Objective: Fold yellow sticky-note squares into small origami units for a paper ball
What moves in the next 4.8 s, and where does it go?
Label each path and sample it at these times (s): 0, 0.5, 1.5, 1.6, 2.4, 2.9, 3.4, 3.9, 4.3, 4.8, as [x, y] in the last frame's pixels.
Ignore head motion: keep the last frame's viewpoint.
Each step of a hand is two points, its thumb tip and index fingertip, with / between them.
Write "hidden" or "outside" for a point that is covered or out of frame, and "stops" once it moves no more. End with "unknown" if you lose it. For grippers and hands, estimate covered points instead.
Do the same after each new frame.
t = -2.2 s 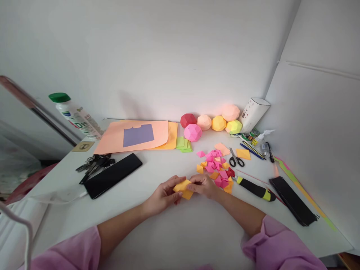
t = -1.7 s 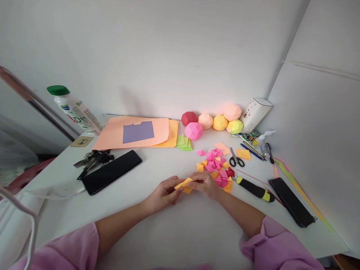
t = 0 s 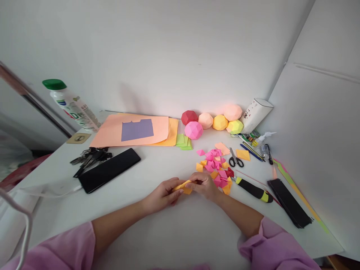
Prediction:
yellow sticky-note square: [184, 187] [184, 187] [185, 188] [185, 186] [184, 189] [185, 191] [185, 191] [185, 195] stops
left hand: [184, 189]/[191, 185] [185, 188]/[190, 189] [183, 184]/[183, 189] [182, 184]/[182, 190] [184, 184]/[183, 186] [183, 182]/[179, 185] [181, 180]/[177, 184] [183, 186]/[178, 189] [177, 185]/[173, 190] [180, 185]/[180, 186]
right hand: [186, 186]/[188, 186] [187, 185]/[186, 184] [188, 180]/[188, 185] [190, 178]/[189, 184] [185, 184]/[181, 182] [185, 185]/[181, 185] [185, 184]/[181, 186] stops

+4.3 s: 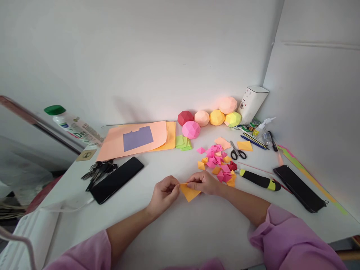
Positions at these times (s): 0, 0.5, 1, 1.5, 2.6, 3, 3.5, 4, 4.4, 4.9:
yellow sticky-note square: [189, 192] [189, 192] [187, 191] [188, 188] [188, 186] [187, 184] stops
left hand: [180, 185]/[177, 190] [183, 185]/[183, 186] [181, 185]/[182, 187] [179, 182]/[179, 185] [180, 181]/[180, 184] [181, 181]/[180, 176] [180, 180]/[178, 180] [182, 185]/[186, 173] [182, 185]/[186, 175] [183, 185]/[189, 182]
right hand: [188, 185]/[186, 187] [187, 185]/[186, 188] [188, 184]/[188, 188] [192, 183]/[194, 185] [190, 180]/[186, 179] [190, 179]/[185, 177] [188, 186]/[185, 174] [187, 186]/[191, 186] [188, 183]/[190, 185] [189, 184]/[192, 178]

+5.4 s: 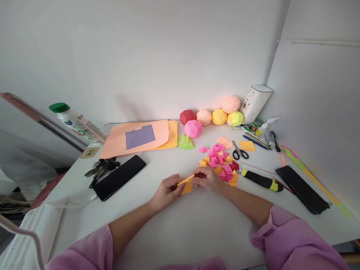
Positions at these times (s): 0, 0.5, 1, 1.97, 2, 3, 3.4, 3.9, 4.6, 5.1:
yellow sticky-note square: [186, 184] [186, 185] [186, 186] [186, 187] [186, 187] [186, 188] [186, 188] [185, 191] [186, 189] [186, 186]
left hand: [185, 184]/[190, 182] [184, 185]/[191, 185] [185, 185]/[190, 186] [186, 183]/[186, 186] [186, 182]/[186, 186] [185, 181]/[184, 190] [182, 179]/[183, 182] [183, 182]/[182, 189] [183, 182]/[182, 188] [182, 179]/[179, 185]
right hand: [191, 181]/[191, 178] [191, 180]/[192, 180] [192, 178]/[193, 180] [191, 179]/[188, 181] [191, 179]/[189, 181] [191, 179]/[190, 183] [191, 179]/[190, 183] [189, 182]/[188, 186] [194, 181]/[195, 182] [191, 177]/[192, 181]

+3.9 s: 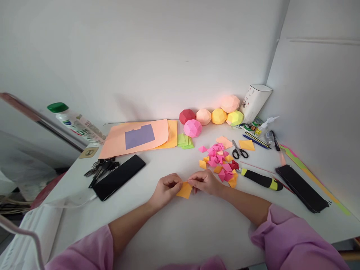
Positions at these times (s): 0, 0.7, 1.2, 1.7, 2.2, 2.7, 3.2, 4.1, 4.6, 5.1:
yellow sticky-note square: [185, 191] [186, 188] [185, 185] [184, 181] [185, 186] [188, 187] [186, 188] [191, 184] [191, 187] [190, 188]
left hand: [183, 182]/[182, 188] [183, 181]/[181, 188] [181, 178]/[179, 185] [176, 172]/[177, 176] [181, 175]/[187, 178] [184, 181]/[187, 174] [184, 180]/[191, 175] [186, 183]/[187, 174] [185, 186]/[187, 183] [186, 184]/[188, 177]
right hand: [189, 181]/[188, 185] [193, 181]/[194, 181] [191, 176]/[192, 180] [192, 173]/[192, 177] [191, 176]/[190, 176] [191, 176]/[190, 175] [191, 179]/[190, 179] [191, 178]/[199, 182] stops

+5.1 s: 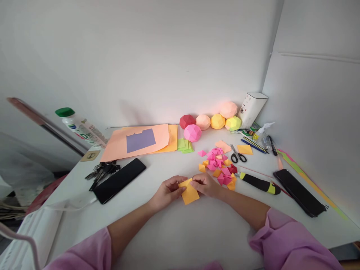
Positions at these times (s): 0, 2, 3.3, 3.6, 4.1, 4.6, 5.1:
yellow sticky-note square: [189, 191] [188, 182] stops
left hand: [186, 188]/[188, 181] [186, 185]/[181, 183] [183, 182]/[185, 190] [187, 189]/[190, 186] [185, 185]/[189, 186] stops
right hand: [191, 183]/[201, 187] [229, 207]/[226, 199] [190, 189]/[187, 190] [190, 188]/[187, 187] [190, 186]/[191, 187] stops

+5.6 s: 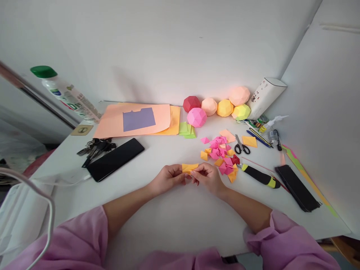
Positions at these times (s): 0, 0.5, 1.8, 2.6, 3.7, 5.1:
left hand: [189, 175]/[190, 177] [189, 173]/[189, 177] [189, 172]/[185, 179] [190, 175]/[186, 182] [193, 177]/[185, 184] [188, 172]/[178, 170]
right hand: [192, 173]/[195, 175] [192, 172]/[195, 174] [193, 170]/[195, 175] [194, 170]/[196, 176] [194, 180]/[194, 179] [192, 176]/[194, 179]

